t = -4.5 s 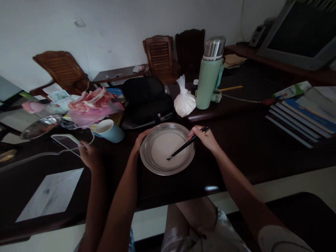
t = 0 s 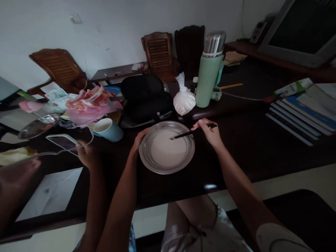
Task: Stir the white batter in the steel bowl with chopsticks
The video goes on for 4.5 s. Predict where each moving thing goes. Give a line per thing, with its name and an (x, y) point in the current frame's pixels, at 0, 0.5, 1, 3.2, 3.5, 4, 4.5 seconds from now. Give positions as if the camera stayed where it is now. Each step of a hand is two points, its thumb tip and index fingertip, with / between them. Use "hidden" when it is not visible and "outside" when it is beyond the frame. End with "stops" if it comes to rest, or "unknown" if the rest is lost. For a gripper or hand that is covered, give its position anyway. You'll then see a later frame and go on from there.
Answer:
pair of black chopsticks: (193, 132) (183, 137) (187, 142) (192, 137) (182, 142) (192, 138) (188, 134)
left hand: (87, 140)/(104, 129) (76, 146)/(92, 127) unknown
right hand: (198, 121)/(193, 128) (188, 130)/(184, 135) (191, 127)/(187, 135) (198, 120)/(193, 130) (186, 132)/(183, 138) (196, 122)/(192, 131) (192, 125)/(188, 131)

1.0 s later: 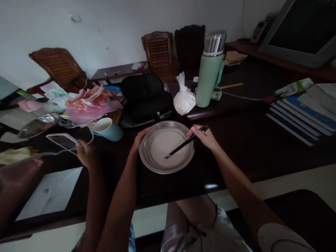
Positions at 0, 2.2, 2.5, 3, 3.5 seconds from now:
pair of black chopsticks: (187, 142) (192, 137) (182, 142) (192, 138) (188, 134)
right hand: (191, 127)/(187, 135) (198, 120)/(193, 130) (186, 132)/(183, 138) (197, 122)/(192, 131) (193, 125)/(188, 131)

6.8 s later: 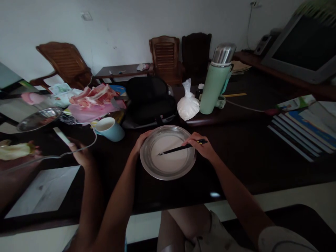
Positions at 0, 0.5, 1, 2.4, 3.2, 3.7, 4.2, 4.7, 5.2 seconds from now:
pair of black chopsticks: (183, 148) (189, 150) (197, 144) (194, 146) (185, 149) (192, 148) (195, 143) (189, 142) (184, 148)
left hand: (74, 147)/(108, 140) (112, 138)/(126, 147) (97, 138)/(122, 141) (85, 140)/(102, 139) (86, 140)/(106, 141) unknown
right hand: (188, 140)/(183, 146) (195, 136)/(190, 144) (205, 128)/(197, 137) (201, 131)/(195, 140) (191, 138)/(186, 145) (198, 134)/(192, 142) (201, 130)/(195, 138) (194, 134)/(189, 140) (190, 138)/(185, 144)

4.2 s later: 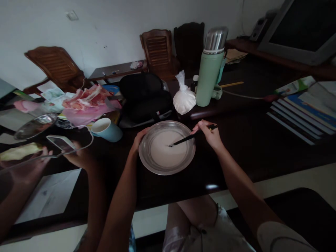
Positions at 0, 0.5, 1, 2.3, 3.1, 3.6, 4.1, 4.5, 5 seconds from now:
pair of black chopsticks: (193, 137) (187, 135) (182, 142) (182, 143) (183, 138) (183, 144) (192, 139) (187, 135) (182, 141)
right hand: (198, 123)/(192, 131) (191, 128)/(187, 133) (187, 132)/(183, 138) (187, 132)/(183, 138) (188, 130)/(183, 136) (188, 131)/(183, 139) (196, 123)/(191, 133) (191, 126)/(187, 132) (187, 131)/(183, 138)

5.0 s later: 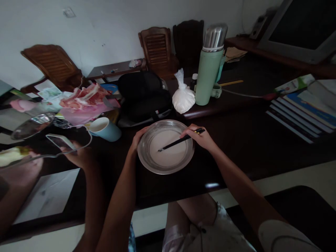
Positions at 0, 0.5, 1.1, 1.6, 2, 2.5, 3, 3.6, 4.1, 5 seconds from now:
pair of black chopsticks: (181, 140) (186, 141) (191, 138) (190, 132) (181, 142) (189, 140) (192, 132) (188, 132) (181, 138) (193, 134)
right hand: (186, 130)/(182, 137) (190, 126)/(186, 135) (196, 122)/(190, 132) (194, 123)/(189, 130) (186, 131)/(182, 137) (194, 124)/(188, 133) (197, 121)/(191, 130) (192, 125)/(187, 131) (185, 131)/(181, 136) (197, 122)/(191, 130)

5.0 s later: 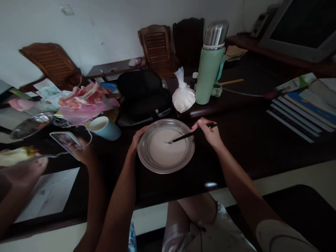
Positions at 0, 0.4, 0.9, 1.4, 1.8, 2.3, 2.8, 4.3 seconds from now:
pair of black chopsticks: (193, 134) (181, 138) (183, 142) (191, 137) (183, 135) (181, 142) (190, 140) (182, 138)
right hand: (197, 121)/(191, 130) (185, 130)/(181, 136) (188, 129)/(183, 137) (196, 122)/(190, 132) (187, 128)/(183, 133) (186, 131)/(182, 138) (194, 124)/(188, 133) (186, 131)/(182, 136)

